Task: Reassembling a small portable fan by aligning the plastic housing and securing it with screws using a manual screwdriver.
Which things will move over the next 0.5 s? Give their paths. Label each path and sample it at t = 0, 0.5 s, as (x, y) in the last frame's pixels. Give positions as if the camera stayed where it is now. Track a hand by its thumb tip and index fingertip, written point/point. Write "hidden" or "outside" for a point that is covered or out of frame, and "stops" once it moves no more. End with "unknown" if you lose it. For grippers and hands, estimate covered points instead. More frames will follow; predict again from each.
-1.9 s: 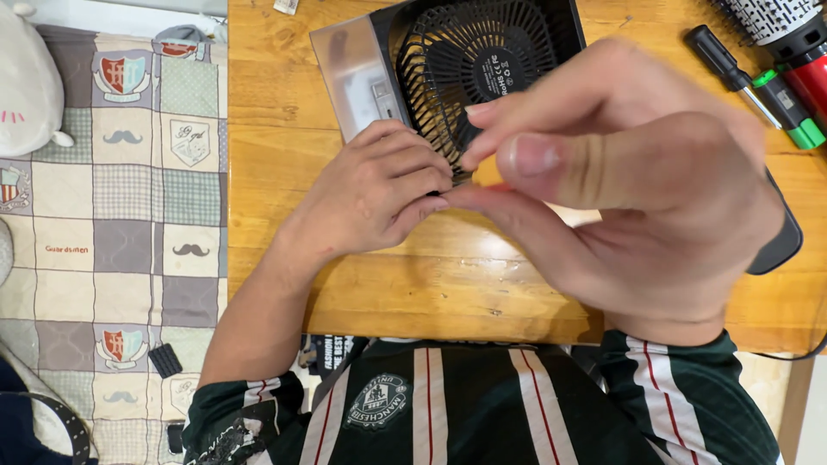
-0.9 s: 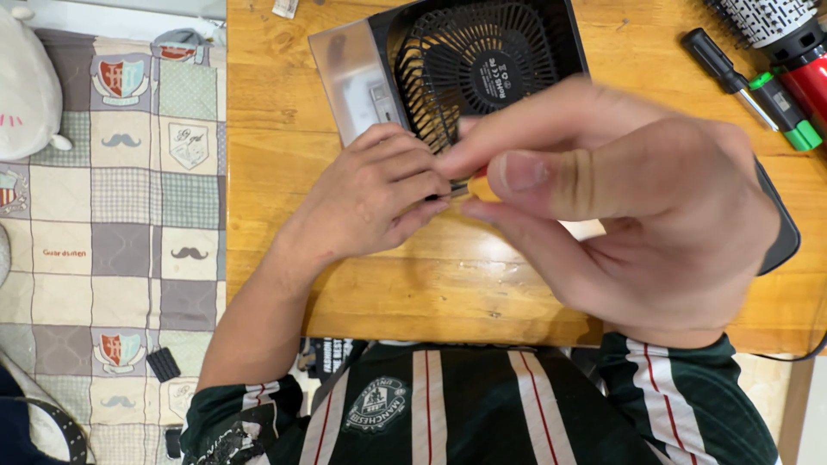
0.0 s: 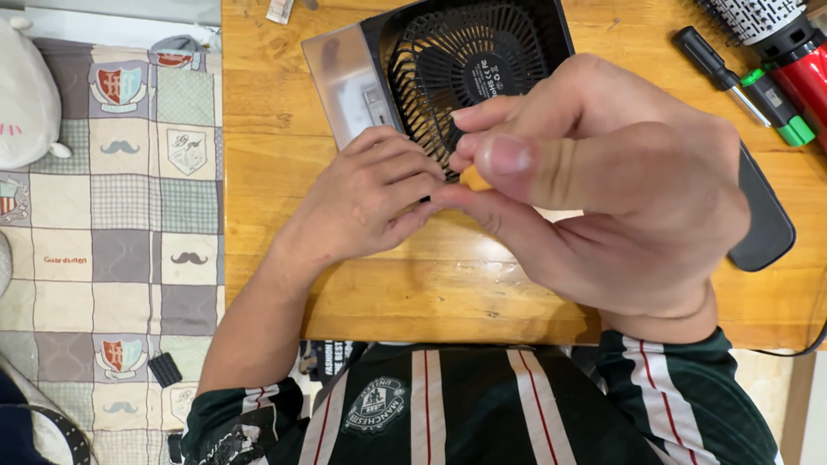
right hand: (445, 195)/(485, 160) (459, 193)/(463, 147)

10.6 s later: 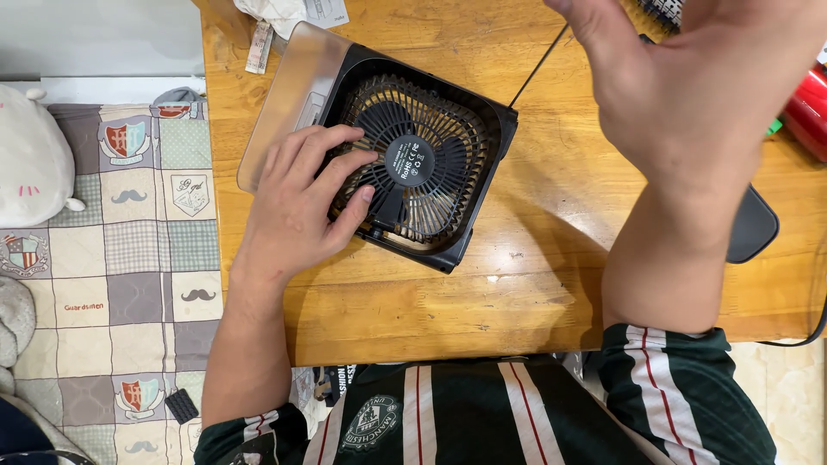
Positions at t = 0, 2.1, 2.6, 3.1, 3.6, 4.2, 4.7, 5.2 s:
small black fan with clear tank: (385, 152) (390, 149) (482, 155) (606, 225) (537, 286) (432, 313) (412, 311) (415, 308)
orange and red screwdriver: hidden hidden (758, 179) outside (821, 159) (794, 117) (748, 108) (735, 119)
black oblong plastic lid: (751, 222) (751, 222) (734, 200) (787, 187) (822, 324) (646, 436) (605, 324) (601, 318)
left hand: (369, 183)/(371, 157) (288, 133)/(271, 131) (451, 131)/(434, 118) (550, 333)/(542, 263) (510, 375)/(474, 156) (492, 377)/(453, 172) (482, 373)/(439, 191) (475, 367)/(437, 202)

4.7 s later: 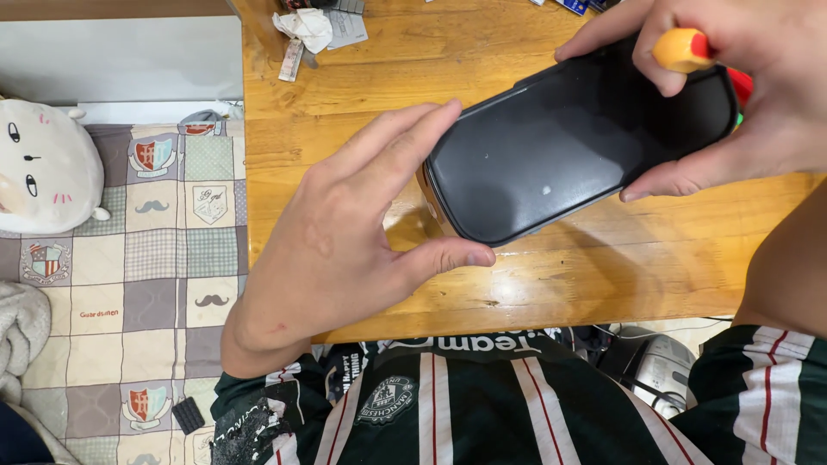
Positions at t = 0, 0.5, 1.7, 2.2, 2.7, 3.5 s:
small black fan with clear tank: (437, 207) (438, 206) (525, 230) (569, 207) (586, 188) (588, 237)
orange and red screwdriver: (682, 50) (676, 62) (668, 83) (692, 116) (714, 146) (666, 47)
black oblong plastic lid: (578, 139) (575, 143) (579, 145) (593, 132) (586, 134) (615, 172)
left hand: (493, 263)/(458, 102) (487, 260)/(455, 115) (489, 248)/(452, 116) (512, 230)/(488, 102) (497, 237)/(487, 102) (506, 246)/(493, 71)
right hand: (634, 202)/(682, 93) (627, 204)/(676, 100) (627, 205)/(681, 107) (624, 7)/(634, 30) (568, 8)/(635, 53) (609, 118)/(680, 101)

